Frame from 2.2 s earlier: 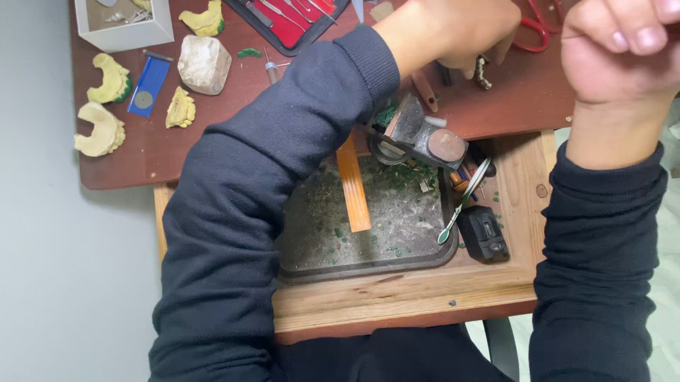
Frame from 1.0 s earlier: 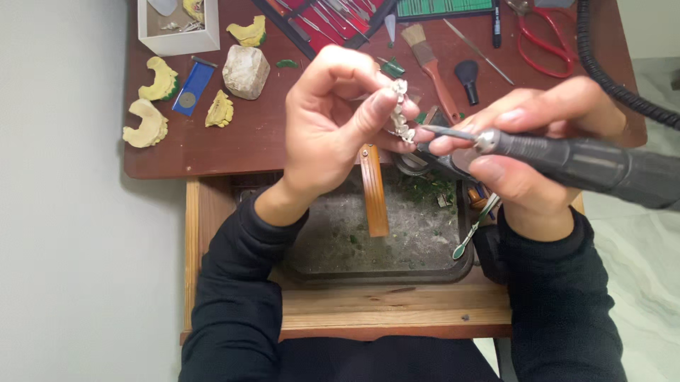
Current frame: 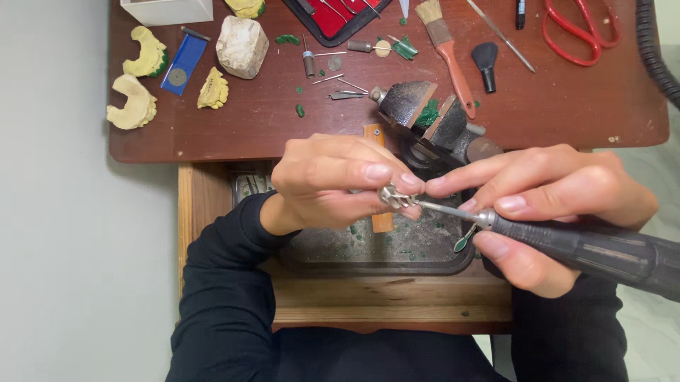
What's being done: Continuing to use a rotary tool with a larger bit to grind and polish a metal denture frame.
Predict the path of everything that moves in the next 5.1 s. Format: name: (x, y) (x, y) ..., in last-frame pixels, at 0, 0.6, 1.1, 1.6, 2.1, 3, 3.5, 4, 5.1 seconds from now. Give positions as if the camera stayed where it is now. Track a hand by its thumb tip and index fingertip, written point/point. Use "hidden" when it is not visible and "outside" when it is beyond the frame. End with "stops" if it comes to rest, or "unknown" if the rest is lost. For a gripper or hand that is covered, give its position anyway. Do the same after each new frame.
silver metal denture frame: (397, 197) (403, 201) (404, 204) (411, 207) (414, 209) (413, 210) (407, 209) (416, 211) (408, 208)
black rotary tool: (584, 250) (574, 245) (571, 249) (574, 254) (569, 265) (569, 271) (572, 269) (571, 268) (583, 259)
left hand: (401, 205)/(381, 171) (407, 203)/(395, 181) (412, 212)/(393, 182) (402, 205)/(398, 196) (407, 210)/(404, 207) (405, 205)/(401, 201) (414, 215)/(392, 190) (407, 207)/(402, 198) (419, 229)/(403, 175)
right hand: (483, 234)/(510, 210) (466, 225)/(491, 204) (466, 230)/(493, 209) (465, 231)/(492, 213) (462, 232)/(491, 217) (465, 233)/(494, 222) (468, 236)/(497, 222) (471, 235)/(497, 217) (505, 246)/(530, 225)

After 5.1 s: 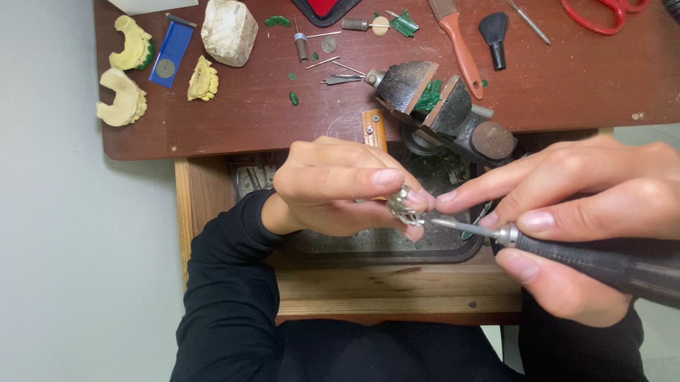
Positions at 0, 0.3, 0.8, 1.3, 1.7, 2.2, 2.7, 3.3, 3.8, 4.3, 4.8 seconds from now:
black rotary tool: (600, 263) (587, 279) stops
left hand: (417, 229)/(393, 174) (422, 232)/(388, 191) (416, 232)/(381, 188) (417, 233)/(379, 188) (419, 237)/(378, 187) (417, 235)/(376, 189) (420, 239)/(378, 190) (417, 237)/(378, 190) (421, 240)/(380, 193) (418, 235)/(379, 196) (412, 230)/(389, 204)
right hand: (512, 246)/(540, 226) (498, 252)/(516, 234) (474, 249)/(501, 234) (474, 243)/(502, 233) (475, 246)/(504, 232) (475, 246)/(505, 234) (479, 244)/(505, 230) (476, 242)/(506, 230) stops

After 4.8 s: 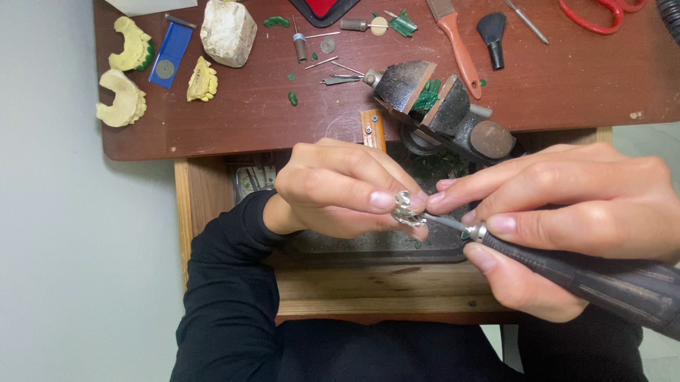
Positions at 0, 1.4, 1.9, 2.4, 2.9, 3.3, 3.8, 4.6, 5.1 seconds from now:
silver metal denture frame: (406, 211) (400, 218) (395, 220) (391, 210) (404, 206) (401, 208) (401, 211) stops
black rotary tool: (582, 275) (580, 283) (598, 275) (602, 263) (590, 295) (577, 303) (581, 307) stops
left hand: (410, 229)/(386, 203) (403, 222)/(380, 195) (412, 234)/(380, 195) (406, 255)/(370, 173) (413, 249)/(387, 207) (416, 243)/(384, 210) (419, 248)/(387, 217) (416, 254)/(381, 208) (417, 253)/(381, 215)
right hand: (471, 243)/(501, 231) (473, 241)/(500, 233) (504, 247)/(526, 240) (510, 254)/(526, 233) (491, 263)/(512, 253) (471, 264)/(496, 254) (472, 268)/(505, 258) (473, 266)/(499, 257) (471, 260)/(496, 246)

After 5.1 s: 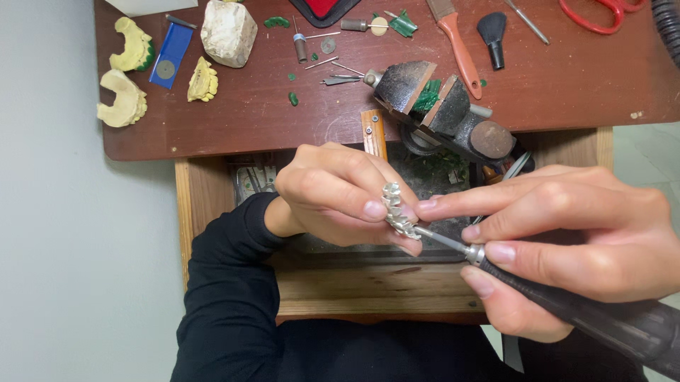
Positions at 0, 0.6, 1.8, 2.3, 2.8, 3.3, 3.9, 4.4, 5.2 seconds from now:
left hand: (417, 252)/(380, 215) (417, 250)/(381, 216) (415, 251)/(383, 216) (409, 247)/(379, 204) (408, 249)/(379, 203) (409, 249)/(381, 205) (406, 244)/(378, 205) (402, 239)/(382, 200) (402, 239)/(380, 198)

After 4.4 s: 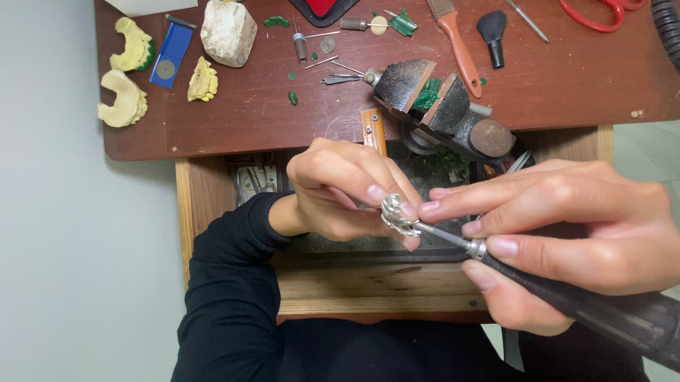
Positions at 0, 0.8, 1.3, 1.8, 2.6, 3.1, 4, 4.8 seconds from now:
silver metal denture frame: (396, 216) (395, 216) (396, 214) (396, 215) (404, 189) (393, 186) (380, 233) (404, 242)
black rotary tool: (581, 301) (577, 303) (580, 302) (579, 304) (610, 278) (593, 283) (585, 273) (578, 276)
left hand: (402, 238)/(381, 199) (401, 239)/(379, 197) (403, 243)/(380, 198) (400, 238)/(378, 198) (396, 231)/(376, 187) (403, 231)/(370, 194) (404, 243)/(393, 220) (417, 236)/(413, 218)
right hand: (469, 257)/(490, 241) (469, 252)/(490, 244) (470, 256)/(494, 248) (467, 257)/(490, 245) (529, 258)/(544, 250) (503, 263)/(526, 240) (492, 248)/(511, 238) (482, 250)/(503, 234)

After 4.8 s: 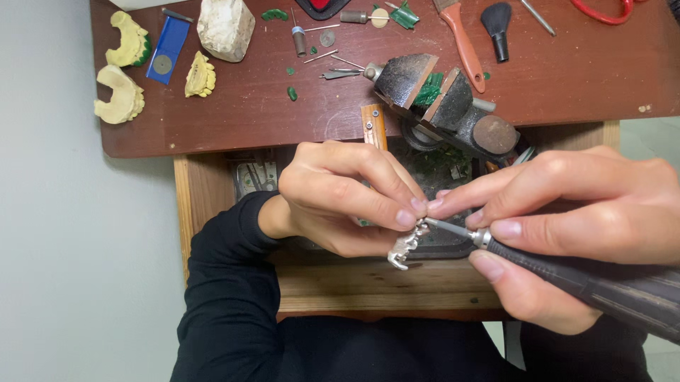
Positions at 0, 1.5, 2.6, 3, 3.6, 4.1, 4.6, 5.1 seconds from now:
left hand: (418, 237)/(414, 220) (413, 239)/(412, 226) (412, 236)/(409, 226) (409, 237)/(411, 228) (412, 242)/(410, 229) (408, 231)/(406, 224) (408, 226)/(406, 220) (409, 213)/(407, 219)
right hand: (485, 252)/(507, 236) (481, 246)/(503, 231) (476, 245)/(501, 232) (480, 246)/(502, 235) (483, 249)/(504, 236) (474, 253)/(497, 237) (473, 251)/(495, 236) (473, 244)/(496, 235)

